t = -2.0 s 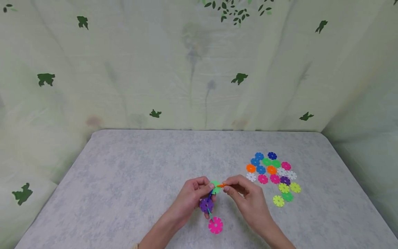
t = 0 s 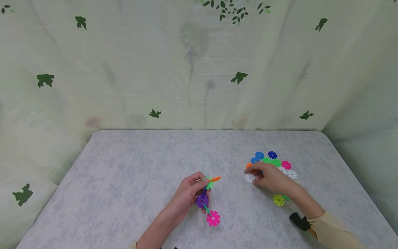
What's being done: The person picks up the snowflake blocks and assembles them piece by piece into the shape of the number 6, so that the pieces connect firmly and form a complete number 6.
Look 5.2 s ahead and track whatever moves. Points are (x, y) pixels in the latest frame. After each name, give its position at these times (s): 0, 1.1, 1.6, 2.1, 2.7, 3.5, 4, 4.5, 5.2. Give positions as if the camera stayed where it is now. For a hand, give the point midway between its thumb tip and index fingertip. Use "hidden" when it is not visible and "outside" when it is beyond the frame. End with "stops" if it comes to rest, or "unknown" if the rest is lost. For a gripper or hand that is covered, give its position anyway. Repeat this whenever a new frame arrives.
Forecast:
multicolored snowflake block chain: (203, 201) (202, 202) (202, 201) (202, 201) (203, 204) (202, 206) (207, 206) (213, 218) (215, 213)
orange snowflake block: (216, 179) (215, 180) (215, 179) (216, 179) (219, 183) (218, 188) (220, 184) (218, 191) (209, 187)
white snowflake block: (251, 178) (250, 180) (247, 177) (239, 178) (228, 182) (226, 186) (228, 180) (223, 184) (212, 180)
left hand: (203, 184) (203, 185) (203, 184) (203, 184) (206, 187) (206, 189) (209, 184) (215, 185) (207, 182)
right hand: (244, 178) (244, 181) (240, 177) (231, 174) (222, 178) (219, 182) (222, 176) (218, 180) (227, 175)

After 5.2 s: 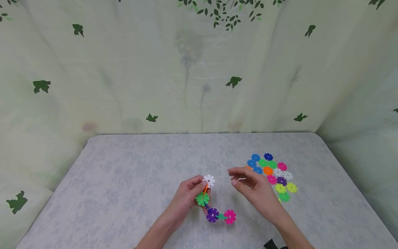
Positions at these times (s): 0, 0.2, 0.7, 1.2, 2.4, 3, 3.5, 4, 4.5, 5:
yellow snowflake block: (274, 201) (274, 201) (274, 201) (274, 201) (274, 203) (274, 202) (275, 201) (256, 188) (239, 179) (228, 181)
right hand: (224, 176) (231, 176) (252, 185) (268, 201) (267, 206) (266, 206) (267, 203) (249, 188) (235, 179) (223, 181)

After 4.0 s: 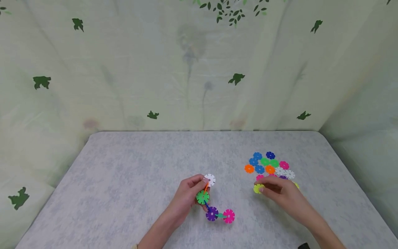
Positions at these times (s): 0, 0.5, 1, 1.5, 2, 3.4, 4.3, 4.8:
multicolored snowflake block chain: (212, 214) (213, 215) (214, 220) (213, 225) (212, 226) (209, 220) stops
orange snowflake block: (206, 188) (206, 189) (209, 191) (210, 194) (209, 196) (203, 192) stops
white snowflake block: (210, 180) (209, 180) (212, 184) (215, 187) (214, 189) (208, 183) stops
yellow snowflake block: (259, 188) (242, 180) (230, 182) (224, 185) (223, 187) (215, 180) stops
pink snowflake block: (260, 177) (260, 177) (260, 177) (260, 177) (260, 177) (261, 179) (260, 189) (260, 189)
left hand: (205, 182) (205, 183) (208, 185) (211, 188) (211, 190) (202, 184) stops
right hand: (251, 188) (236, 178) (224, 180) (219, 184) (218, 187) (254, 177) (253, 191) (254, 188)

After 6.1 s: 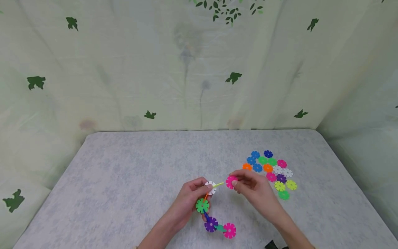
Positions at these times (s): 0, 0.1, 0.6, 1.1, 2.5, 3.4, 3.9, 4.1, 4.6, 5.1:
multicolored snowflake block chain: (211, 224) (211, 226) (209, 225) (210, 221) (218, 216) (217, 212) (217, 214) stops
white snowflake block: (211, 187) (211, 189) (209, 189) (212, 190) (201, 194) (199, 191) (199, 193) stops
yellow snowflake block: (218, 185) (219, 186) (218, 188) (218, 186) (204, 185) (202, 183) (202, 184) stops
pink snowflake block: (231, 182) (230, 183) (226, 185) (227, 180) (207, 176) (205, 175) (205, 176) stops
left hand: (207, 187) (208, 188) (205, 190) (208, 186) (201, 178) (199, 177) (199, 178) stops
right hand: (225, 179) (223, 180) (219, 183) (221, 178) (223, 179) (254, 178) (277, 191) (280, 193) (275, 196) (276, 195)

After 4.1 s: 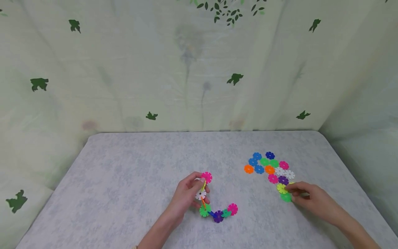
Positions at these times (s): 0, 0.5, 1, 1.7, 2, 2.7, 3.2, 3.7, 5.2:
multicolored snowflake block chain: (218, 216) (219, 217) (219, 218) (221, 218) (220, 219) (221, 220) (223, 223) (226, 228) (226, 230)
orange snowflake block: (203, 203) (204, 204) (204, 205) (204, 206) (205, 206) (206, 207) (207, 207) (209, 210) (209, 211)
white snowflake block: (201, 194) (201, 195) (202, 196) (203, 198) (203, 197) (204, 198) (205, 199) (207, 201) (207, 202)
yellow snowflake block: (204, 186) (204, 186) (205, 187) (206, 189) (207, 188) (207, 189) (208, 189) (211, 191) (211, 192)
pink snowflake block: (207, 178) (207, 178) (208, 179) (209, 180) (209, 180) (210, 180) (212, 181) (216, 184) (215, 185)
green snowflake block: (287, 197) (286, 196) (286, 196) (287, 197) (289, 191) (253, 180) (236, 178) (227, 181) (224, 183)
yellow snowflake block: (282, 188) (279, 189) (280, 190) (278, 191) (281, 201) stops
left hand: (201, 179) (201, 181) (202, 181) (203, 182) (204, 182) (204, 182) (206, 183) (210, 185) (211, 186)
right hand: (282, 195) (277, 198) (278, 196) (278, 197) (278, 192) (245, 178) (231, 177) (223, 181) (220, 183)

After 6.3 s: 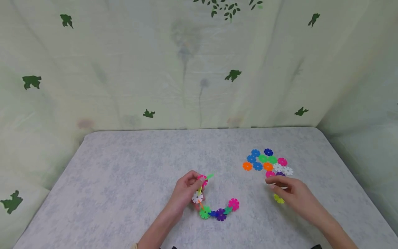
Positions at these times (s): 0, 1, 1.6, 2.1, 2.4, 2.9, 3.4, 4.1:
multicolored snowflake block chain: (221, 214) (223, 215) (224, 215) (223, 216) (224, 217) (229, 218) stops
orange snowflake block: (201, 206) (203, 207) (205, 209) (205, 210) (206, 210) (210, 211) (210, 213) (208, 218)
white snowflake block: (198, 198) (199, 198) (200, 200) (202, 201) (204, 203) (207, 203) (206, 207) (201, 211)
yellow snowflake block: (200, 189) (201, 189) (203, 191) (206, 195) (207, 196) (209, 195) (206, 198) (201, 202)
pink snowflake block: (203, 181) (204, 181) (206, 183) (208, 184) (210, 186) (211, 186) (211, 193) (204, 196)
green snowflake block: (210, 177) (209, 178) (213, 178) (216, 181) (218, 182) (218, 182) (215, 185) (209, 188)
yellow snowflake block: (279, 199) (274, 196) (243, 180) (228, 177) (226, 179) (226, 179) (220, 180) (213, 181)
left hand: (199, 180) (199, 180) (201, 181) (204, 183) (206, 185) (206, 185) (208, 181) (206, 182)
right hand: (261, 185) (266, 195) (236, 176) (224, 174) (221, 176) stops

